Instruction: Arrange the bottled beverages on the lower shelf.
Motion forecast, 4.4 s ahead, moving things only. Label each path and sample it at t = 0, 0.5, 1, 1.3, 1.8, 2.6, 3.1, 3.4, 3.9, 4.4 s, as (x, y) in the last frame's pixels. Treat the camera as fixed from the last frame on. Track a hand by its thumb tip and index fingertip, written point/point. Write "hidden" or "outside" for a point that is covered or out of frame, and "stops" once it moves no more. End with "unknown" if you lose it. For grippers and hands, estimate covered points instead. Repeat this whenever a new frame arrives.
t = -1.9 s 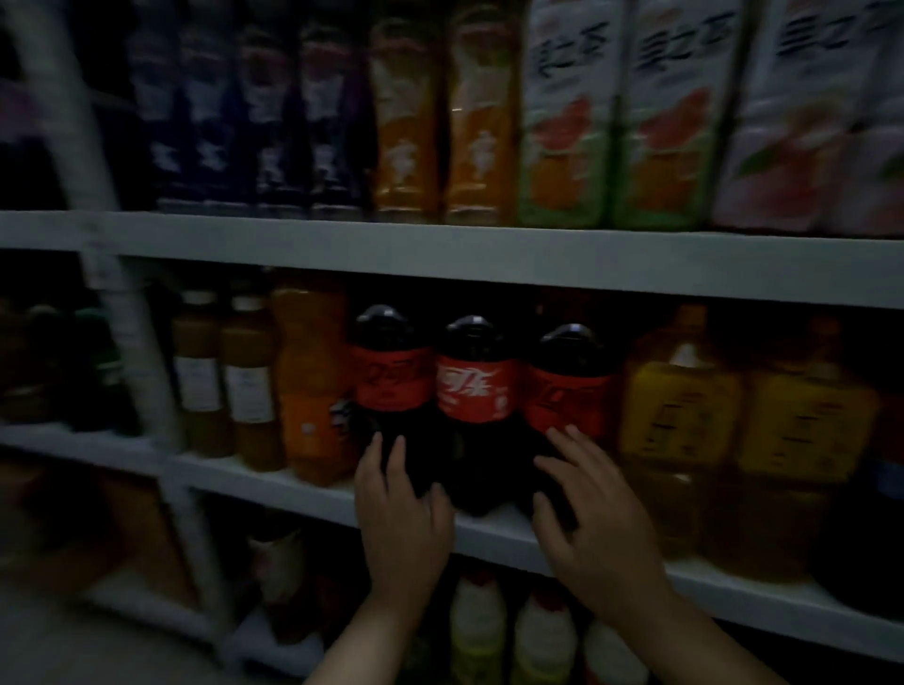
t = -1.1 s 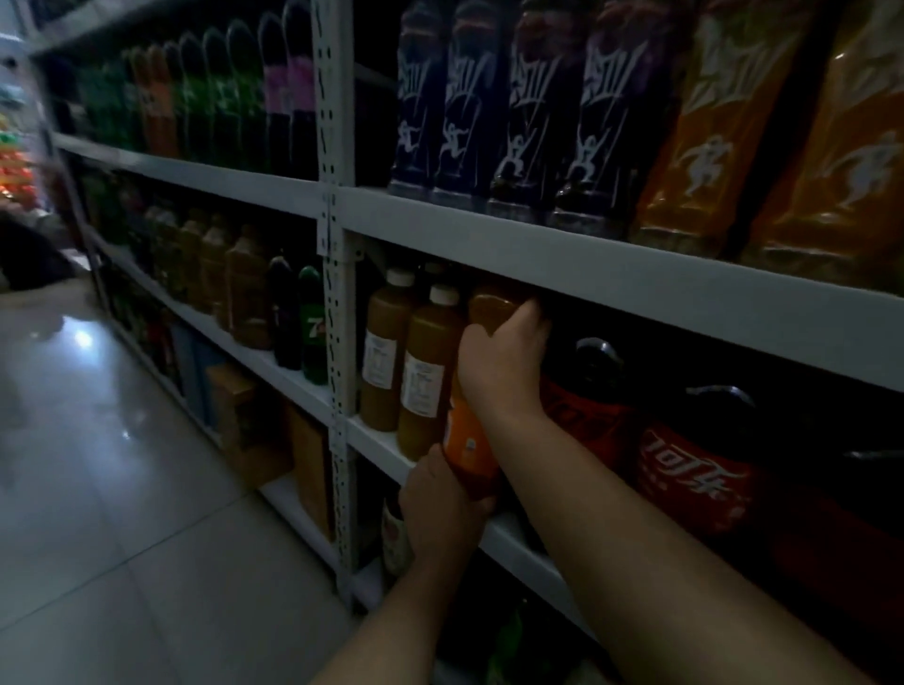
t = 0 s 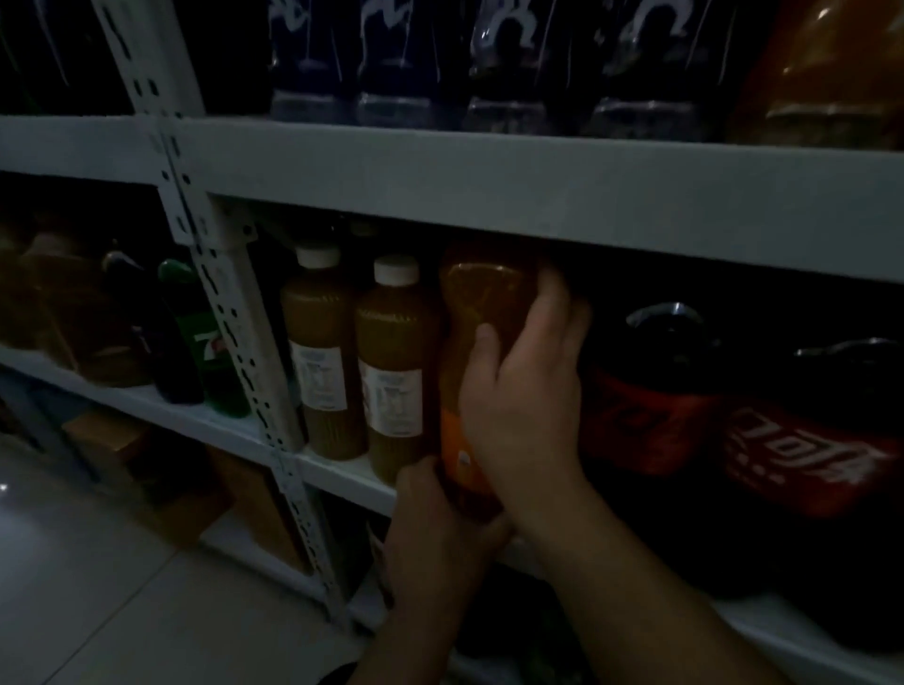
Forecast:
large orange Fanta bottle: (477, 381) (484, 399) (475, 390) (485, 396) (479, 404) (507, 397) (499, 412) stops
juice bottle with orange fruit label: (397, 374) (397, 374) (397, 374) (397, 374) (397, 374) (401, 383) (413, 388) stops
juice bottle with peach label: (323, 356) (323, 356) (323, 356) (323, 356) (323, 356) (323, 356) (332, 360) (341, 354) (346, 358) (351, 359)
left hand: (521, 479)/(461, 458) (500, 508)/(446, 453) (501, 514)/(440, 455) (497, 511)/(432, 447) (486, 509)/(436, 453) (531, 503)/(440, 438) (322, 435)/(298, 401) (340, 411)/(274, 360) (329, 399)/(290, 362) (362, 412)/(309, 373)
right hand: (478, 320)/(535, 248) (471, 333)/(555, 258) (455, 356)/(555, 299) (508, 378)/(547, 319) (479, 349)/(453, 327) (348, 313)/(375, 281) (370, 296)/(378, 286) (382, 288)/(378, 286) (376, 282)/(388, 279) (313, 274)/(349, 281)

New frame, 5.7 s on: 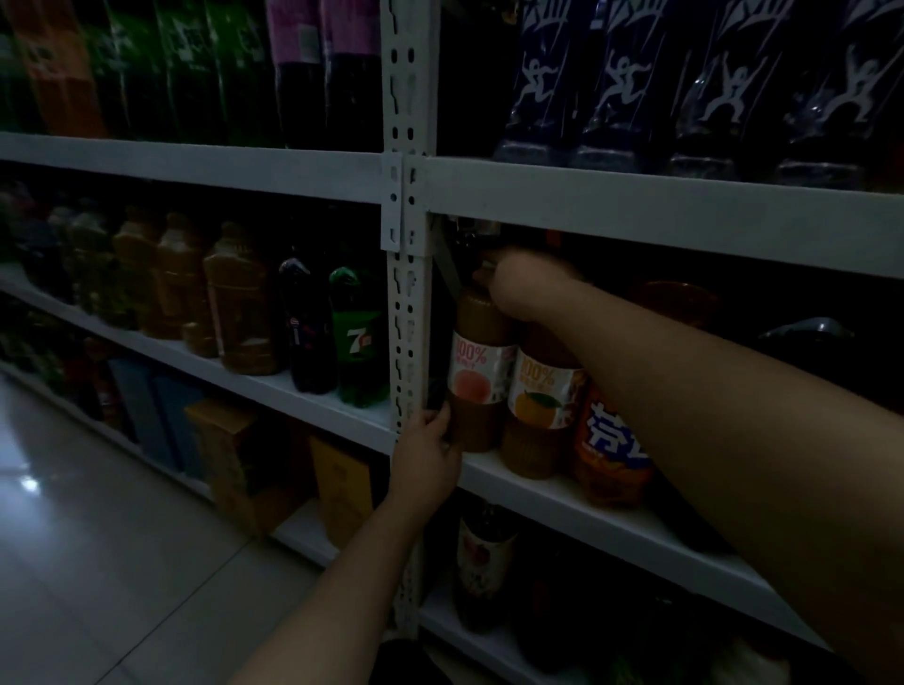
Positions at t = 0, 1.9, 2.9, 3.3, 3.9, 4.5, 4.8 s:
juice bottle with peach label: (482, 364) hidden (453, 342) stops

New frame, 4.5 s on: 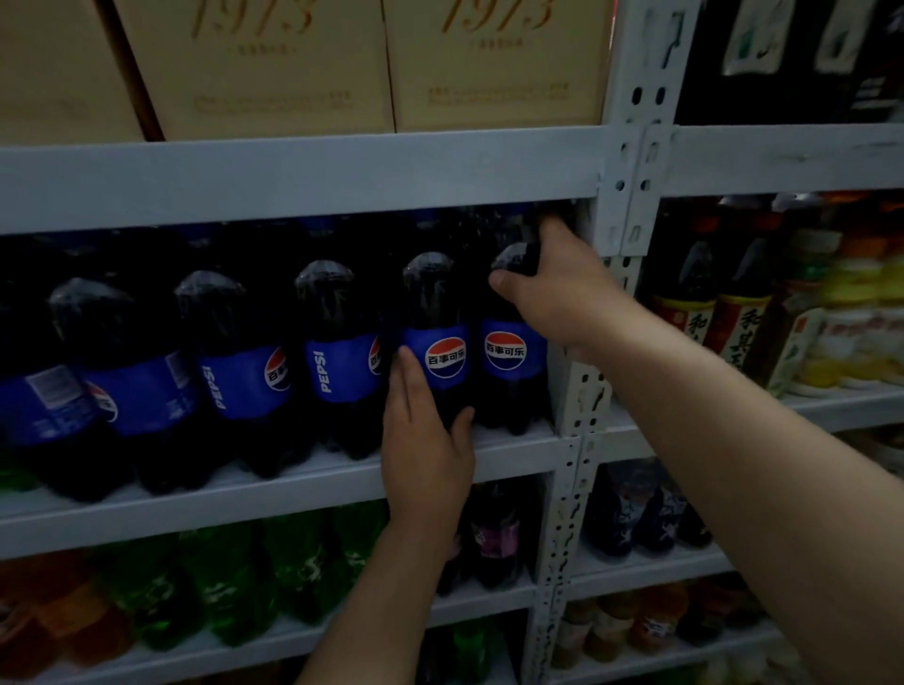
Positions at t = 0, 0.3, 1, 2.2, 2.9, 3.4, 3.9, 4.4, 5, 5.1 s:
Pepsi bottle with blue label: (343, 360) (343, 360) (343, 360) (349, 357) (322, 366) (285, 356) stops
Pepsi bottle with blue label: (243, 373) (243, 373) (243, 373) (243, 373) (243, 373) (248, 370) (246, 376) (211, 378) stops
Pepsi bottle with blue label: (134, 384) (134, 384) (134, 384) (134, 384) (134, 384) (134, 384) (134, 384) (134, 384) (151, 384) (157, 384)
left hand: (472, 403)/(403, 342) (480, 413)/(394, 342) (474, 419)/(398, 355) (397, 447)/(314, 388) (329, 449)/(286, 405) (292, 457)/(213, 410) (292, 467)/(213, 415) (248, 475)/(205, 435) (148, 509)/(135, 451) (145, 486)/(120, 438)
right hand: (491, 266)/(512, 225) (472, 274)/(526, 225) (486, 277)/(530, 228) (302, 291)/(344, 265) (280, 307)/(308, 245) (160, 296)/(224, 274) (170, 315)/(231, 253) (170, 312)/(207, 241) (24, 316)/(83, 274) (40, 316)/(88, 273)

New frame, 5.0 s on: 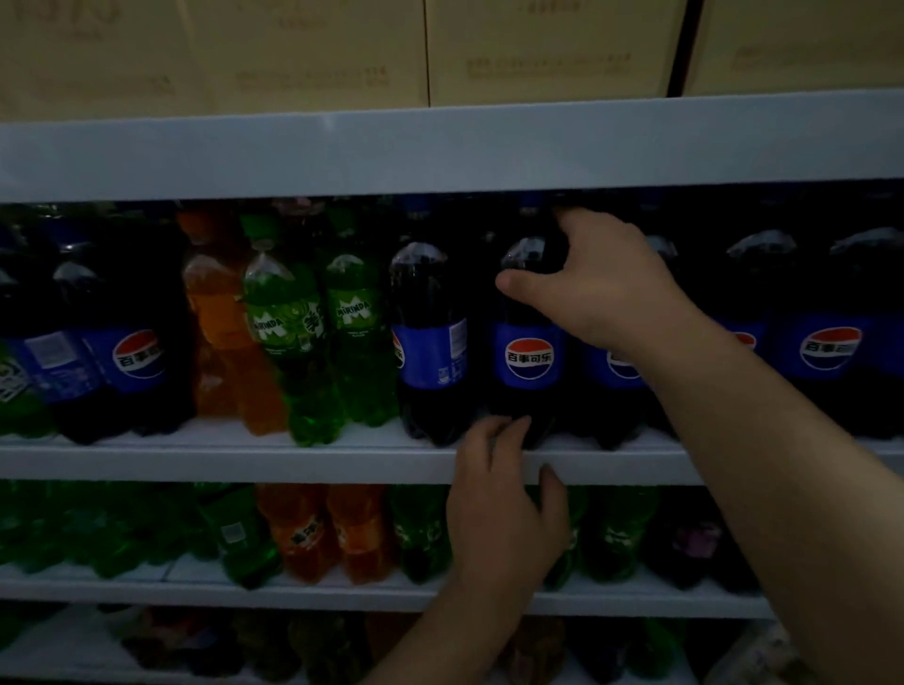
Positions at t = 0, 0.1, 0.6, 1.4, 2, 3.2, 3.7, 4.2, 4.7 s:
dark grape soda bottle with purple label: hidden hidden hidden hidden hidden (767, 533) (745, 527) stops
dark grape soda bottle with purple label: (692, 540) (692, 540) (692, 540) hidden hidden (691, 526) (663, 517) (660, 518) (663, 524)
left hand: (553, 461)/(521, 404) (542, 439)/(507, 391) (546, 423)/(501, 378) (445, 415)/(407, 381) (464, 410)/(404, 364) (715, 559)/(694, 513) (735, 540)/(669, 505) (738, 541)/(670, 502) (726, 546)/(667, 500)
right hand: (495, 269)/(522, 232) (503, 270)/(525, 232) (501, 275)/(541, 223) (408, 270)/(440, 265) (413, 266)/(434, 250) (783, 554)/(810, 530) (748, 540)/(782, 514) (748, 548)/(780, 518) (756, 549)/(781, 511)

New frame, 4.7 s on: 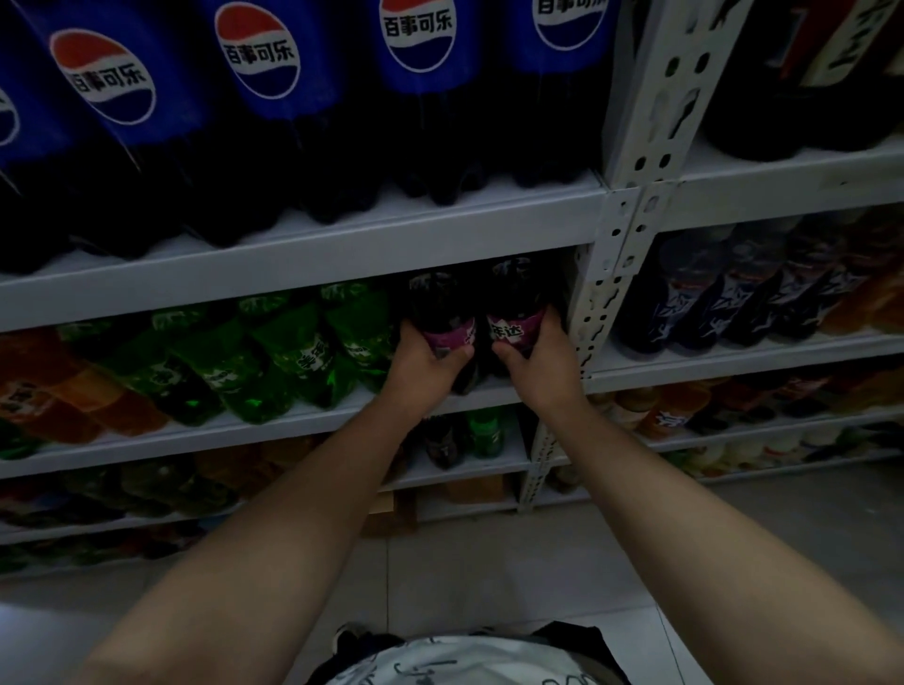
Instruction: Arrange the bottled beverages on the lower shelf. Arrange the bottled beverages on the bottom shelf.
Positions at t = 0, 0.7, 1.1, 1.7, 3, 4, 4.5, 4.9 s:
left hand: (469, 342)/(425, 306) (472, 348)/(419, 315) (473, 352)/(428, 323) (467, 365)/(428, 324) (473, 359)/(422, 335) (338, 383)/(323, 359) (366, 379)/(336, 322) (363, 376)/(341, 326)
right hand: (495, 340)/(531, 298) (499, 341)/(542, 295) (504, 340)/(540, 294) (497, 348)/(539, 304) (486, 347)/(528, 310) (365, 352)/(371, 305) (312, 313)/(334, 291) (318, 297)/(342, 306)

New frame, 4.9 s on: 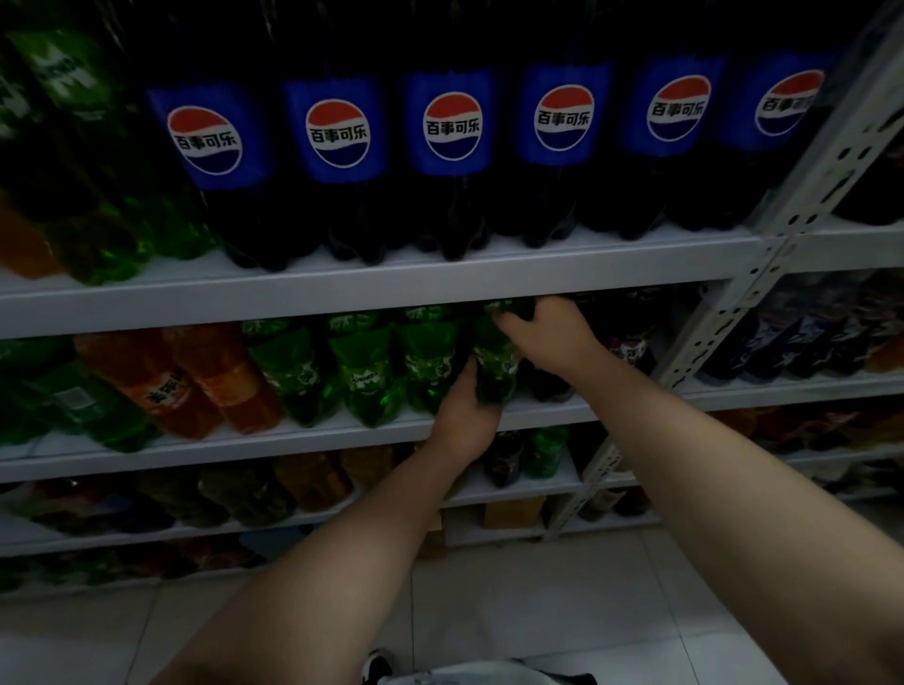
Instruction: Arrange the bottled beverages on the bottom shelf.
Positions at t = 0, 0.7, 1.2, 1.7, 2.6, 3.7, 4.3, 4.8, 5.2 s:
green Mirinda soda bottle: (364, 373) (364, 373) (364, 373) (364, 373) (362, 361) (361, 369) (338, 345) stops
left hand: (508, 382)/(482, 339) (495, 401)/(483, 366) (435, 406)/(410, 371) (442, 398)/(428, 354) (403, 387)/(337, 361) (400, 399)/(354, 357) (316, 410)/(296, 392) (312, 381)/(276, 367) (305, 388)/(284, 357)
right hand: (492, 310)/(504, 319) (497, 316)/(520, 291) (422, 321)/(432, 310) (424, 314)/(439, 300) (344, 338)/(356, 330) (352, 330)/(373, 304) (327, 363)/(320, 332) (244, 325)/(277, 342) (276, 332)/(285, 312)

